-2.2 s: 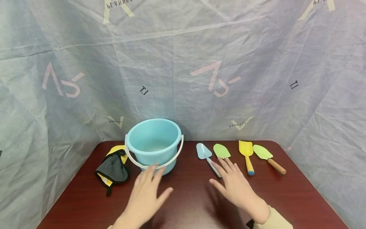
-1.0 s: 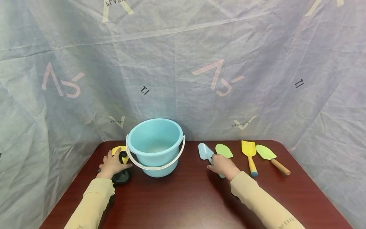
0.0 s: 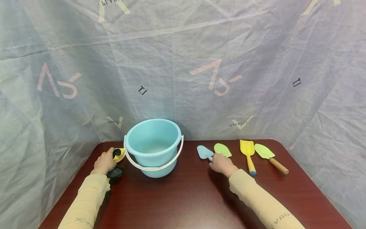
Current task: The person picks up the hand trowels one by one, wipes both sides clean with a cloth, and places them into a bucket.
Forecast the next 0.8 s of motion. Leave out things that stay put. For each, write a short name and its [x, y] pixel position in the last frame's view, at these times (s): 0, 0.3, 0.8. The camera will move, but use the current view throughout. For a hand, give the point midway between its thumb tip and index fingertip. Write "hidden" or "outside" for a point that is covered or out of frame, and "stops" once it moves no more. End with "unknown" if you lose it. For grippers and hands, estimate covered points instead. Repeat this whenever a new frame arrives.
yellow and dark gray cloth: [114, 165] [111, 161] [109, 153]
light blue hand trowel: [210, 157] [211, 156] [214, 148]
left hand: [114, 156] [110, 152] [107, 144]
right hand: [214, 163] [215, 162] [220, 155]

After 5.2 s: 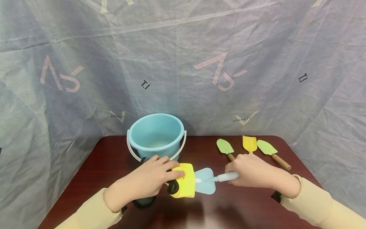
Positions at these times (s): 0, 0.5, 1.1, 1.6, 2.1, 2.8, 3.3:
yellow and dark gray cloth: [174, 181] [167, 180] [151, 180] [154, 166] [178, 166] [189, 169] [191, 171]
light blue hand trowel: [213, 179] [216, 179] [217, 178] [216, 176] [211, 173] [213, 171] [214, 172]
left hand: [172, 176] [164, 175] [149, 173] [150, 159] [175, 157] [189, 163] [189, 167]
right hand: [234, 180] [238, 180] [240, 180] [239, 178] [232, 176] stops

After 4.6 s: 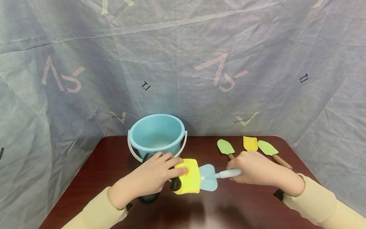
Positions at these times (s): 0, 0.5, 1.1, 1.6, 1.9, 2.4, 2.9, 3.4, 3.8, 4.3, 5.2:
yellow and dark gray cloth: [178, 177] [169, 180] [159, 180] [164, 172] [175, 170] [187, 171] [193, 175] [191, 177] [189, 178] [185, 178] [172, 180]
light blue hand trowel: [214, 176] [216, 175] [216, 175] [215, 170] [213, 170] [211, 169] [214, 168] [212, 170] [210, 171] [211, 171] [214, 171]
left hand: [177, 173] [168, 175] [156, 174] [161, 164] [172, 163] [185, 163] [191, 169] [190, 173] [188, 173] [183, 173] [170, 173]
right hand: [236, 178] [237, 177] [238, 176] [236, 173] [233, 172] [229, 172] [227, 172] [229, 173] [229, 173] [231, 174] [234, 173]

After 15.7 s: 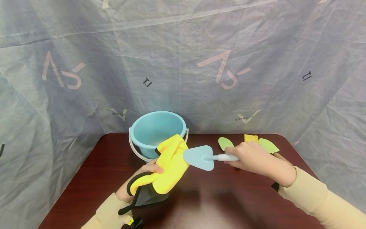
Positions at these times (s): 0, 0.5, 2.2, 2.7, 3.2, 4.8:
yellow and dark gray cloth: [160, 175] [155, 174] [179, 180] [188, 177] [186, 176] [170, 174]
left hand: [168, 166] [162, 167] [187, 174] [197, 170] [195, 168] [178, 166]

